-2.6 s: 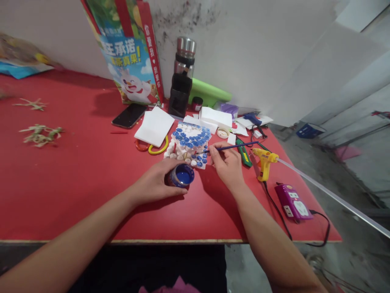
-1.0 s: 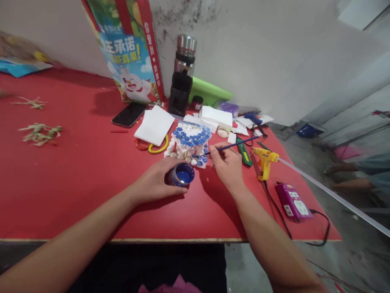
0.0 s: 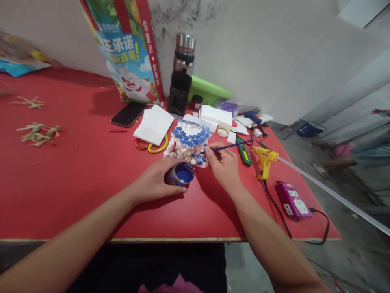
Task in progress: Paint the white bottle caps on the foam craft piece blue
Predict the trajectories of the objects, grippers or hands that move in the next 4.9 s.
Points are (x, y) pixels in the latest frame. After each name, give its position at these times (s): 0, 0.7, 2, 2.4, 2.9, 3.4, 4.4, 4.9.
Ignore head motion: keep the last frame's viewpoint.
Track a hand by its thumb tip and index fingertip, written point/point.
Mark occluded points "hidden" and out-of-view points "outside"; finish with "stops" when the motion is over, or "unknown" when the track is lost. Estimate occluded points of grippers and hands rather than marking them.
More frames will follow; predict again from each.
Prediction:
blue paintbrush: (224, 147) (222, 149) (226, 148) (230, 146) (233, 147) (219, 151) (229, 148) (232, 147)
right hand: (206, 148)/(206, 154) (204, 148)/(204, 154) (208, 148)/(209, 157) (211, 146)/(212, 154) (218, 144)/(216, 153) (197, 157)/(199, 166) (206, 151)/(208, 161) (211, 147)/(212, 158)

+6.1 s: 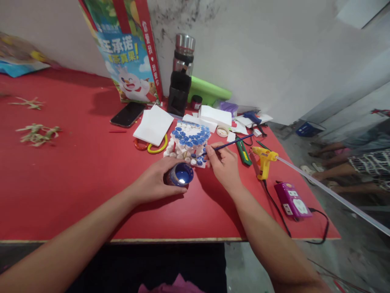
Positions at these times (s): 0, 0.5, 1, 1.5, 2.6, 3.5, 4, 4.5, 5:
blue paintbrush: (225, 146) (227, 145) (223, 146) (224, 147) (223, 146) (229, 144) (226, 150) (219, 152) (220, 152)
right hand: (206, 146)/(208, 154) (210, 145)/(210, 153) (205, 147)/(206, 155) (206, 148)/(206, 155) (206, 146)/(206, 152) (216, 142)/(220, 146) (207, 152)/(207, 159) (197, 157)/(200, 167) (199, 155)/(202, 165)

